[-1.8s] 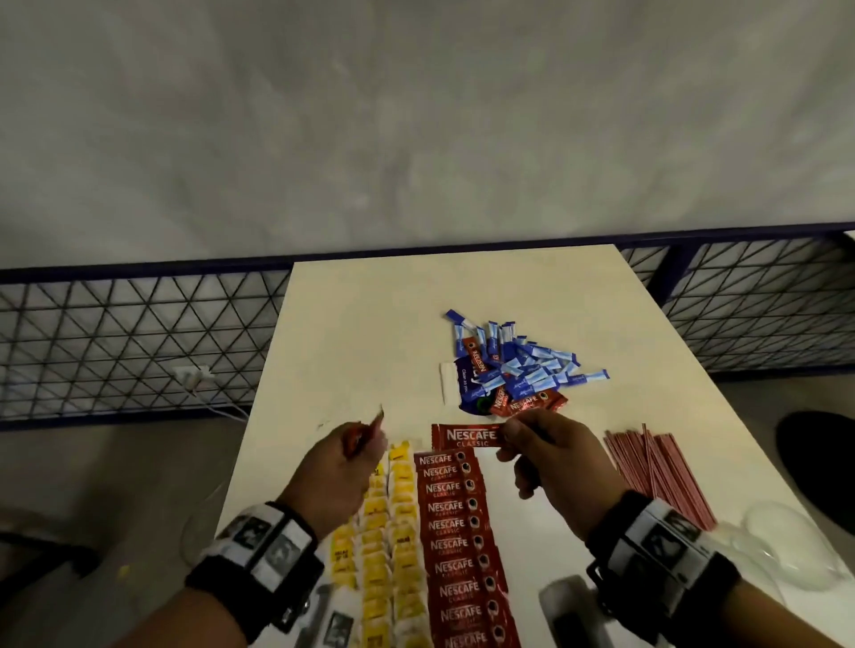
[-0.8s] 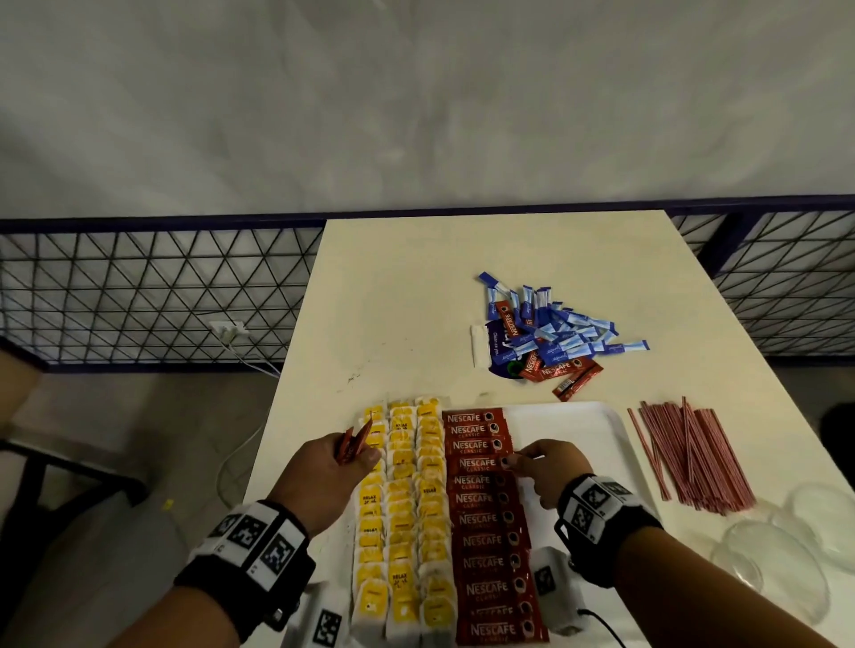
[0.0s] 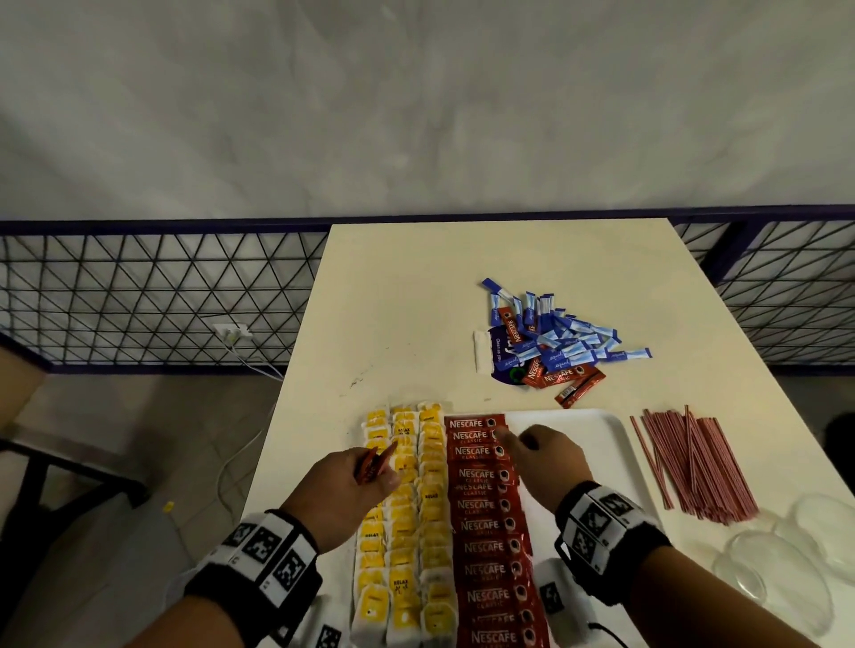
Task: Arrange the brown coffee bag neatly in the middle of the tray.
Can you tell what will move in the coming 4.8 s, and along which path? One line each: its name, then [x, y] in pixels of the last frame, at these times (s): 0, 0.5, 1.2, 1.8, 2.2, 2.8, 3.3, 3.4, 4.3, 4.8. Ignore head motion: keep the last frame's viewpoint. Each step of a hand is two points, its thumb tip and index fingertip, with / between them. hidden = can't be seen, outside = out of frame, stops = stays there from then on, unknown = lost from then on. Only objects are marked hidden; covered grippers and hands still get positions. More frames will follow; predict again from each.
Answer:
red Nescafe coffee sachet: hidden [455, 436] [496, 486] [483, 488] [482, 489] hidden hidden hidden hidden hidden
red Nescafe coffee sachet: hidden hidden hidden hidden hidden [444, 443] [493, 473] [497, 500] [483, 505] [484, 506]
bunch of red Nescafe sachets: [374, 462] [404, 431] [372, 442] [361, 458] [376, 459] [402, 439] [362, 452] [347, 464] [342, 477] hidden
left hand: [399, 467]/[389, 478] [437, 440]/[429, 442] [395, 446]/[388, 460] [388, 462]/[378, 475] [401, 469]/[392, 478] [430, 450]/[423, 468] [386, 451]/[380, 482] [372, 464]/[362, 497] [372, 477]/[361, 501] [388, 444]/[382, 479]
right hand: [495, 425]/[515, 458] [483, 430]/[477, 448] [528, 483]/[524, 494] [506, 478]/[525, 494] [500, 455]/[520, 474] [477, 427]/[475, 442] [533, 465]/[527, 477] [535, 495]/[531, 506] [514, 495]/[525, 509] [514, 486]/[532, 508]

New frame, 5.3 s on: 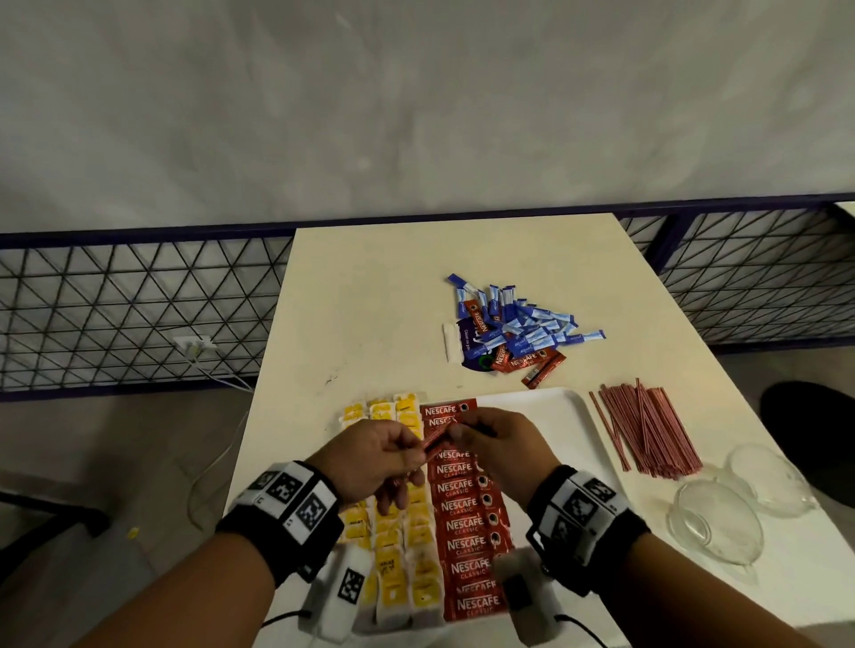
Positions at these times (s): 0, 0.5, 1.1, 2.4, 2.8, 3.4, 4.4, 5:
red Nescafe coffee sachet: [436, 437] [439, 432] [477, 501] hidden hidden hidden hidden hidden
left hand: [430, 444]/[424, 452] [404, 433]/[411, 405] [331, 486]/[326, 485] unknown
right hand: [449, 427]/[452, 444] [472, 431]/[474, 430] [504, 500]/[508, 503] unknown

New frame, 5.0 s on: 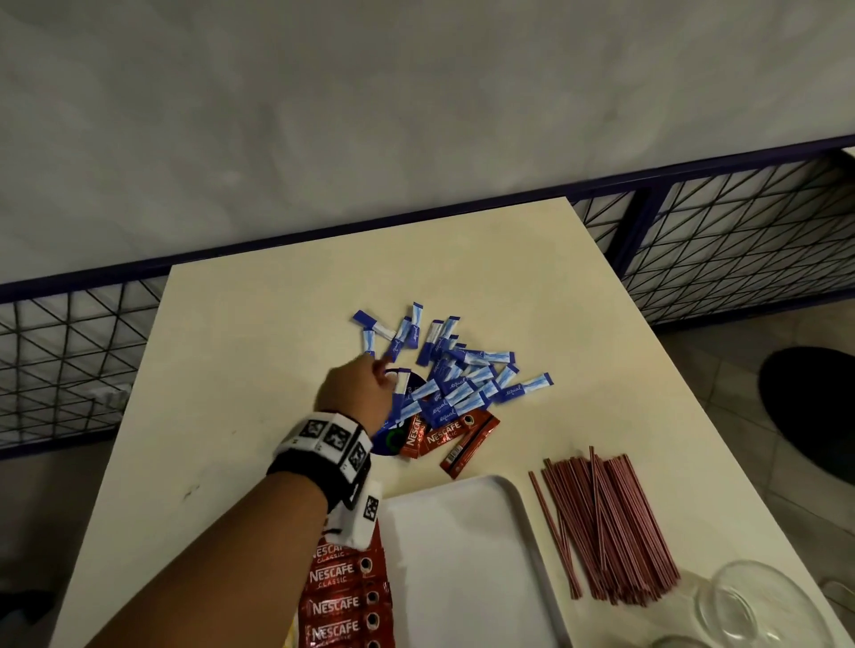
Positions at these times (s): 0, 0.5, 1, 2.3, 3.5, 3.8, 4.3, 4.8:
bunch of red Nescafe sachets: [449, 433] hidden hidden hidden outside outside outside outside

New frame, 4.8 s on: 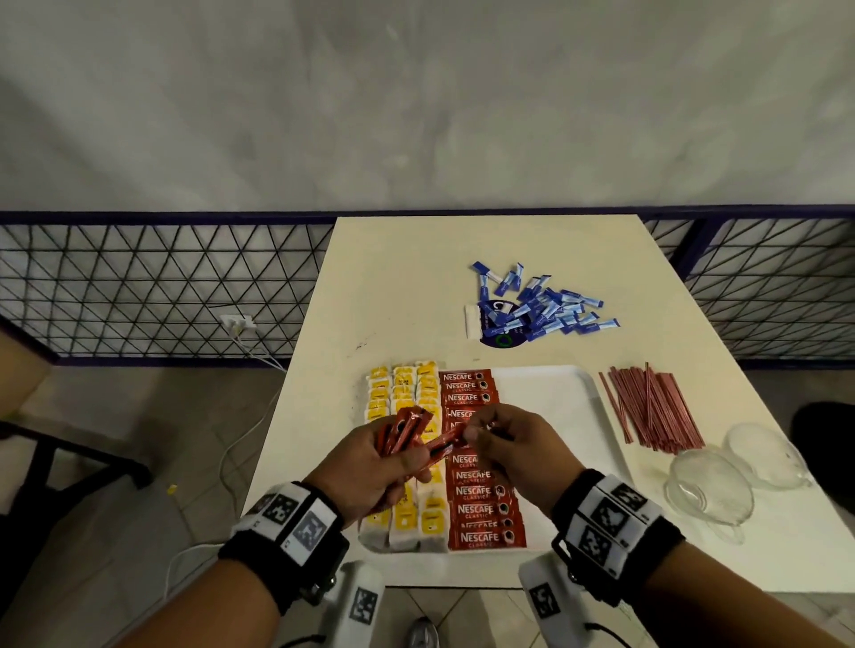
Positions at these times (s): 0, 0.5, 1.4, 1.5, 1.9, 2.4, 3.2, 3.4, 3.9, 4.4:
bunch of red Nescafe sachets: [403, 432] [395, 413] [373, 435] [372, 437] [379, 441] [421, 438] [422, 417] [417, 415] [369, 459] [361, 460]
red Nescafe coffee sachet: [444, 442] [459, 433] [482, 491] [482, 490] [483, 492] hidden hidden hidden hidden hidden
red Nescafe coffee sachet: hidden hidden hidden hidden hidden [465, 449] [480, 439] [481, 444] [494, 506] [483, 509]
left hand: [427, 448]/[425, 439] [419, 444]/[415, 433] [394, 453]/[387, 450] [393, 455]/[386, 451] [398, 455]/[394, 458] [450, 453]/[442, 460] [447, 428]/[452, 422] [444, 436]/[444, 421] [389, 470]/[384, 473] [383, 471]/[376, 472]
right hand: [462, 427]/[466, 438] [494, 426]/[498, 429] [514, 486]/[516, 495] [512, 484]/[515, 493] [512, 478]/[520, 492] [482, 434]/[483, 442] [517, 435]/[518, 433] [517, 439]/[515, 446] [529, 505]/[530, 509] [509, 501]/[521, 508]

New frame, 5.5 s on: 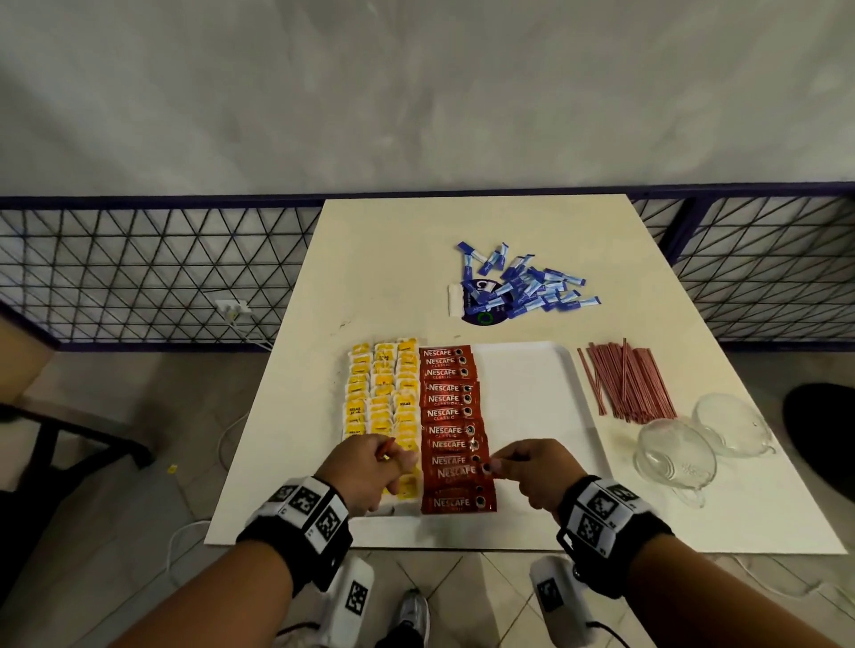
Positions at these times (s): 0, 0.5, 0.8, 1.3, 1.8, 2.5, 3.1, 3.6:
red Nescafe coffee sachet: [461, 470] [458, 491] [458, 491] [458, 490] hidden hidden hidden hidden
red Nescafe coffee sachet: hidden hidden hidden [442, 450] [453, 441] [455, 469] [457, 469] hidden
left hand: [416, 449]/[403, 465] [398, 459]/[383, 477] [397, 459]/[381, 476] [458, 478]/[452, 448] [406, 439]/[407, 447] [328, 447]/[326, 454] [334, 448]/[332, 456] unknown
right hand: [490, 462]/[490, 471] [482, 482]/[495, 485] [481, 480]/[498, 486] [428, 448]/[424, 444] [487, 431]/[487, 443] [490, 459]/[492, 468] [481, 452]/[490, 463] unknown

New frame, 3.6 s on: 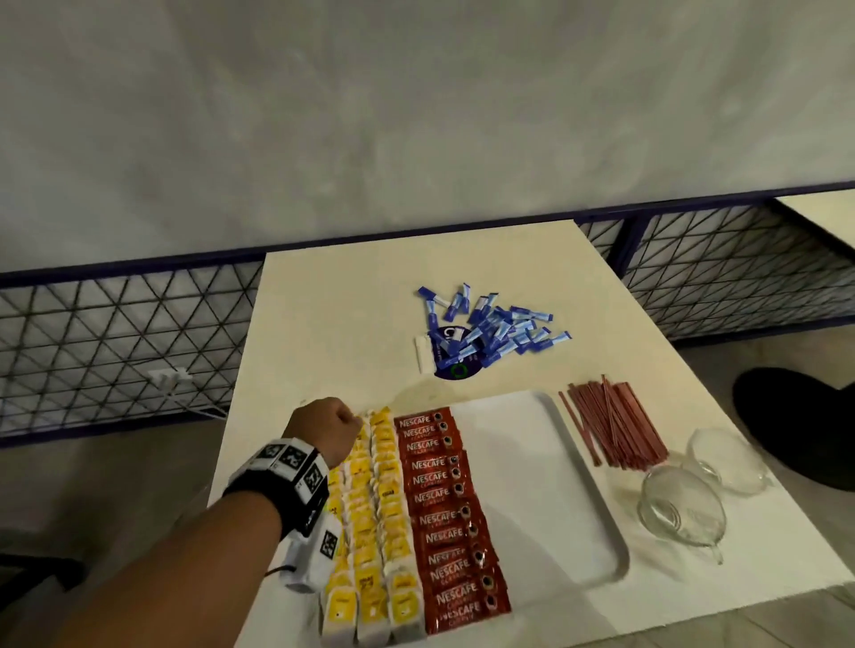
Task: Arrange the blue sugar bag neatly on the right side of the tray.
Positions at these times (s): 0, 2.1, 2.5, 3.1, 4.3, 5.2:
bunch of blue sugar sachets: [504, 331] hidden hidden hidden [414, 308] [369, 379]
blue sugar sachet: hidden hidden hidden hidden [472, 321] [476, 412]

